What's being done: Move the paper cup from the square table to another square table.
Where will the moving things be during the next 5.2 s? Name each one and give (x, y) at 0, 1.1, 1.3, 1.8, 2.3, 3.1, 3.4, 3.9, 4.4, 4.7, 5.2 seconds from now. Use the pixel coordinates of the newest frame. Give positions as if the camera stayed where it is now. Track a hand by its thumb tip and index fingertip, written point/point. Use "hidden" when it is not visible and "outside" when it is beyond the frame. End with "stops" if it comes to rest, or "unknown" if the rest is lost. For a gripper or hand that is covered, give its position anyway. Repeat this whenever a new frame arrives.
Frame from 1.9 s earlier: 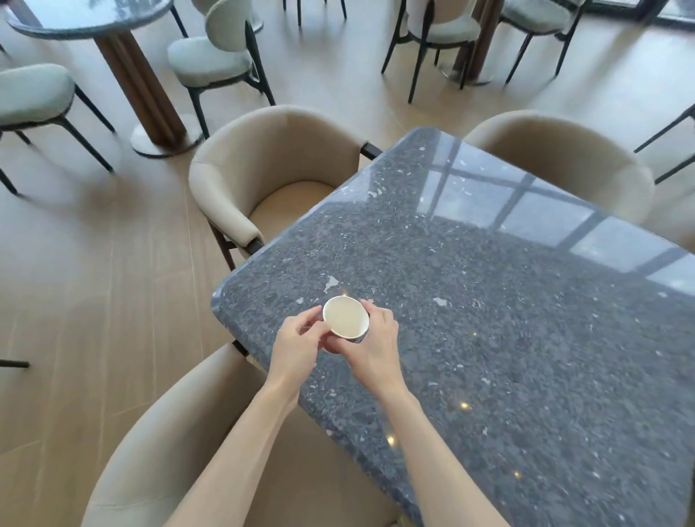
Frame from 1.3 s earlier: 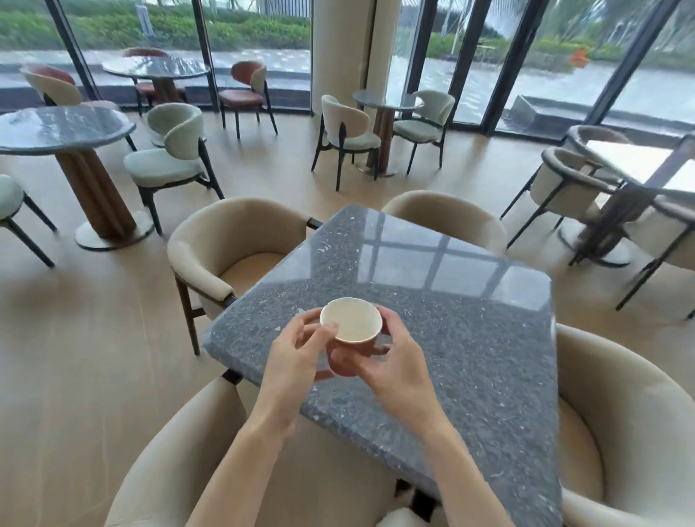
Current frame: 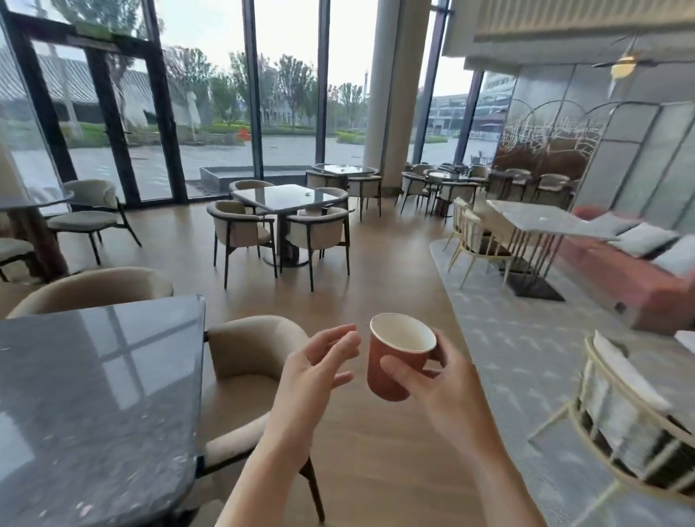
red paper cup: (399, 355) (472, 251) (473, 240) (461, 214) (433, 194) (410, 175) (400, 178) (393, 167) (394, 162) (397, 161) (404, 156)
left hand: (354, 338)/(360, 327) (410, 241)/(418, 240) (419, 233)/(428, 232) (426, 209)/(432, 209) (408, 183)/(412, 184) (390, 171)/(394, 171) (384, 172)/(388, 173) (379, 166)/(382, 166) (384, 160)/(387, 160) (388, 161)/(390, 161) (398, 153)/(400, 154)
right hand: (380, 364)/(400, 330) (464, 250)/(476, 246) (467, 239)/(477, 237) (457, 214)/(463, 213) (428, 197)/(436, 190) (407, 176)/(412, 172) (397, 179)/(402, 175) (390, 168)/(395, 166) (392, 163)/(397, 160) (395, 162)/(399, 160) (401, 156)/(406, 154)

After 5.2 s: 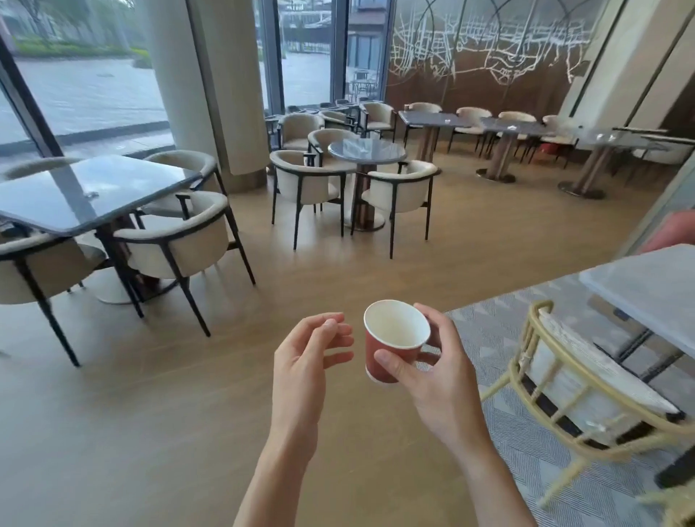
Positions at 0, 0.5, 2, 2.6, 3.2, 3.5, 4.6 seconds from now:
red paper cup: (393, 340) (375, 227) (459, 141) (477, 127) (479, 115) (475, 112) (441, 93)
left hand: (330, 327)/(346, 322) (347, 223)/(360, 220) (448, 138)/(456, 136) (468, 125)/(474, 121) (473, 112)/(476, 113) (471, 110)/(472, 109) (440, 91)/(439, 90)
right hand: (375, 358)/(410, 310) (364, 237)/(384, 213) (454, 144)/(465, 138) (472, 129)/(481, 125) (476, 117)/(483, 112) (472, 116)/(478, 109) (439, 94)/(441, 92)

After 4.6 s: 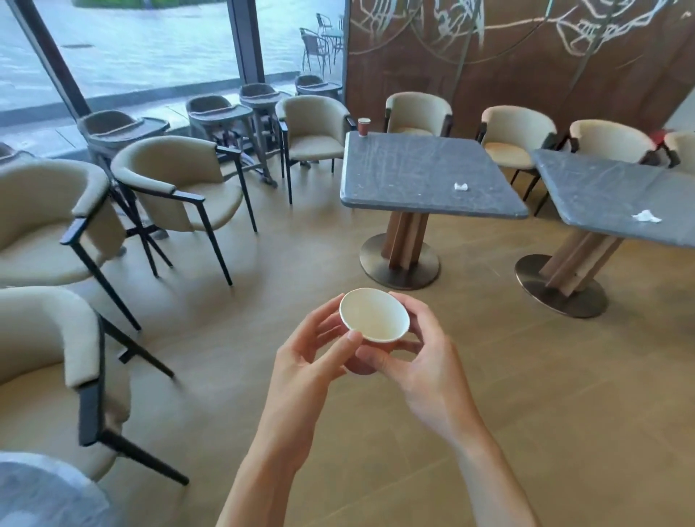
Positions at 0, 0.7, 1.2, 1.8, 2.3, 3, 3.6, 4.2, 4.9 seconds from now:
red paper cup: (371, 328) (249, 139) (240, 91) (287, 73) (334, 73) (363, 97) (362, 114) (361, 106) hidden
left hand: (360, 335)/(354, 299) (239, 133)/(238, 126) (232, 90)/(234, 91) (281, 69)/(283, 69) (325, 70)/(328, 69) (353, 95)/(357, 95) (359, 114)/(361, 116) (364, 102)/(367, 104) (328, 96)/(327, 94)
right hand: (354, 352)/(381, 300) (246, 148)/(253, 129) (233, 92)/(247, 88) (282, 83)/(293, 72) (330, 80)/(341, 72) (357, 102)/(370, 100) (359, 117)/(371, 117) (368, 106)/(377, 109) (323, 102)/(327, 104)

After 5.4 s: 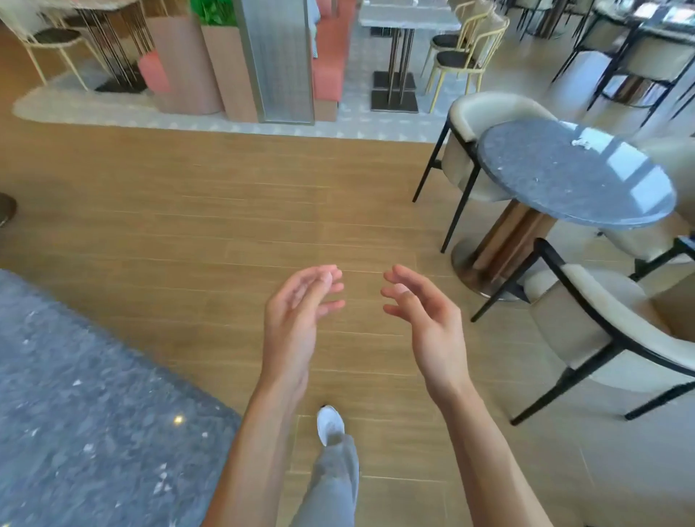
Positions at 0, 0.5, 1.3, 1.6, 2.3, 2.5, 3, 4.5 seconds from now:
left hand: (324, 278)/(336, 275) (358, 96)/(364, 93) (392, 8)/(395, 3) (396, 2)/(397, 1) outside outside outside outside
right hand: (396, 287)/(392, 270) (427, 96)/(422, 93) (428, 9)/(424, 8) (420, 5)/(417, 2) outside outside outside outside

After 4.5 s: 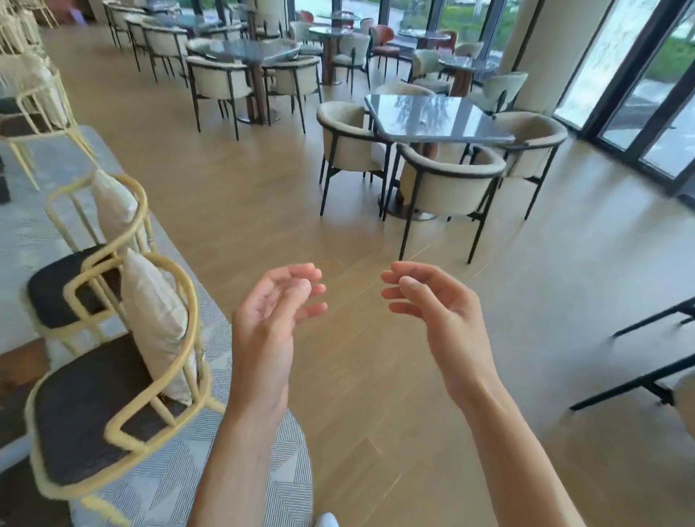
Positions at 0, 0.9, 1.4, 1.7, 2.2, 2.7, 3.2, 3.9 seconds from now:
left hand: (301, 285)/(313, 275) (259, 49)/(265, 45) (233, 13)/(236, 7) outside outside outside outside outside
right hand: (403, 282)/(391, 271) (306, 49)/(296, 49) (260, 13)/(255, 14) outside outside outside outside outside

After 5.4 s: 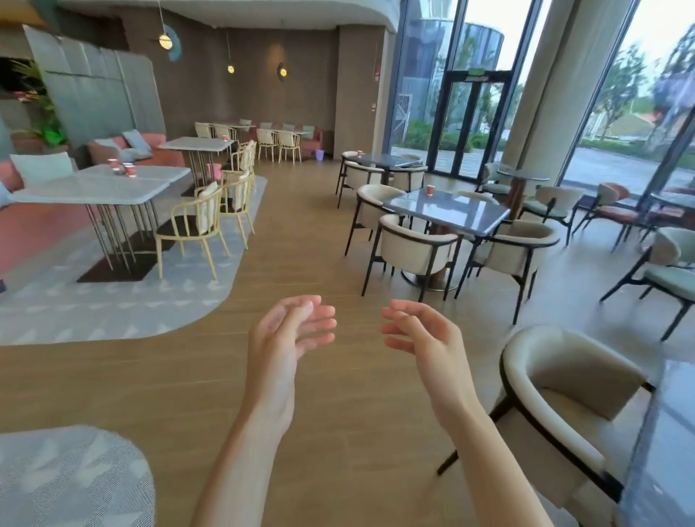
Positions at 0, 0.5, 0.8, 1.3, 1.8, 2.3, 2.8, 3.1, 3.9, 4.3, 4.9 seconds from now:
left hand: (305, 307)/(319, 305) (302, 210)/(310, 210) (293, 185)/(299, 186) (308, 179)/(312, 179) (320, 159)/(323, 159) (339, 152)/(341, 151) (357, 155)/(359, 154) (367, 149)/(369, 149) (400, 157)/(401, 157) (416, 168)/(418, 168) (429, 183)/(431, 184)
right hand: (399, 316)/(386, 309) (350, 212)/(346, 212) (329, 192)/(325, 189) (334, 183)/(331, 181) (339, 165)/(337, 163) (353, 156)/(353, 155) (369, 159)/(370, 157) (379, 155)/(380, 153) (410, 162)/(414, 161) (421, 174)/(429, 174) (427, 186)/(437, 186)

